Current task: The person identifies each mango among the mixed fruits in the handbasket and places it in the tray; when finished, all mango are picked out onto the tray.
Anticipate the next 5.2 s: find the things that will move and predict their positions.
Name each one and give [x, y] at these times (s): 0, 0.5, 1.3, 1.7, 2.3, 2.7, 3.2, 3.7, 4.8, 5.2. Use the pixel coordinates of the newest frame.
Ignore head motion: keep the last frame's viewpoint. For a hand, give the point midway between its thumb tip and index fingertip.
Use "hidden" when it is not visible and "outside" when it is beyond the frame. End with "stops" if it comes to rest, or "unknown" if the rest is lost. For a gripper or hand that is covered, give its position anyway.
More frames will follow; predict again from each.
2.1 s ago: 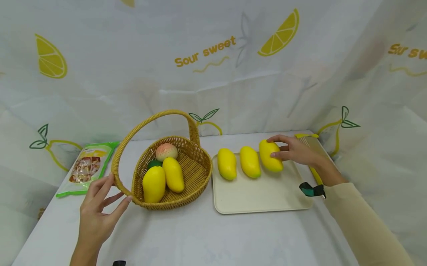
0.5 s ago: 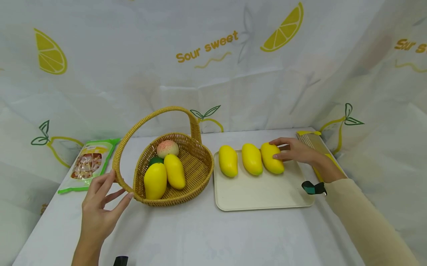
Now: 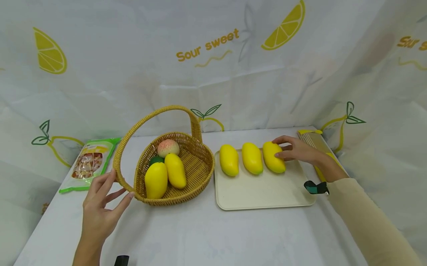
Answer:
right hand: [279, 150] [279, 149] [279, 132] [265, 132] [229, 142] [208, 151] [194, 156] [183, 149] [172, 159] [170, 164]

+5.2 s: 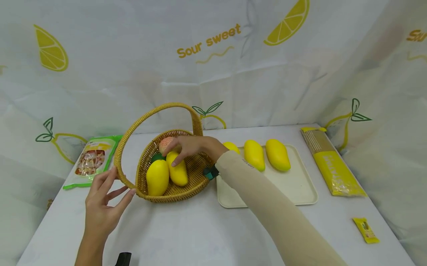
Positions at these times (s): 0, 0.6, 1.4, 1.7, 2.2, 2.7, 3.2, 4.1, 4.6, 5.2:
yellow mango: [177, 168] [185, 170] [191, 163] [193, 159] [194, 158] [219, 151] [249, 156] [255, 177] [251, 185] [249, 185]
right hand: [171, 161] [179, 166] [184, 159] [186, 154] [187, 152] [215, 144] [247, 146] [257, 169] [253, 178] [252, 179]

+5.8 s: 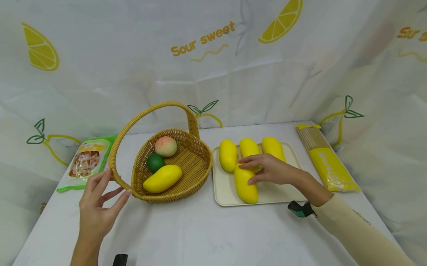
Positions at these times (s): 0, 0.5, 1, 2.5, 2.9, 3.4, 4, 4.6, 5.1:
right hand: [249, 176] [249, 177] [251, 176] [206, 149] [192, 147] [181, 147] [166, 157] [164, 170] [163, 174]

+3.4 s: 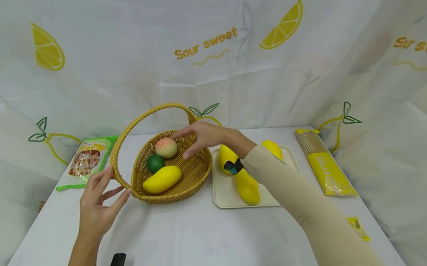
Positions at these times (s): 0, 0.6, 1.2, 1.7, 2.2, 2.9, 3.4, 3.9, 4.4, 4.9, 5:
yellow mango: [162, 180] [162, 180] [161, 179] [162, 179] [162, 179] [164, 181] [167, 171] [171, 160] [182, 150] [211, 146] [220, 145]
right hand: [181, 148] [167, 157] [164, 170] [163, 175] [162, 179] [165, 179] [168, 170] [173, 158] [184, 149] [216, 144] [224, 143]

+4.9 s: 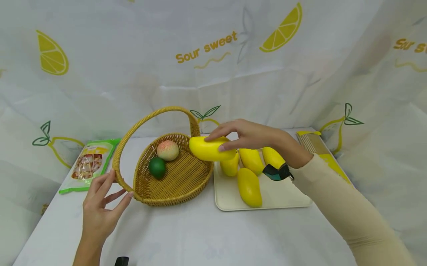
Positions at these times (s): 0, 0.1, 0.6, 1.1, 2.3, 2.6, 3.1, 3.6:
yellow mango: [212, 149] [220, 147] [258, 146] [279, 159] [279, 186] stops
right hand: [217, 146] [225, 145] [266, 144] [289, 157] [285, 180] [285, 181] [286, 184] [286, 185]

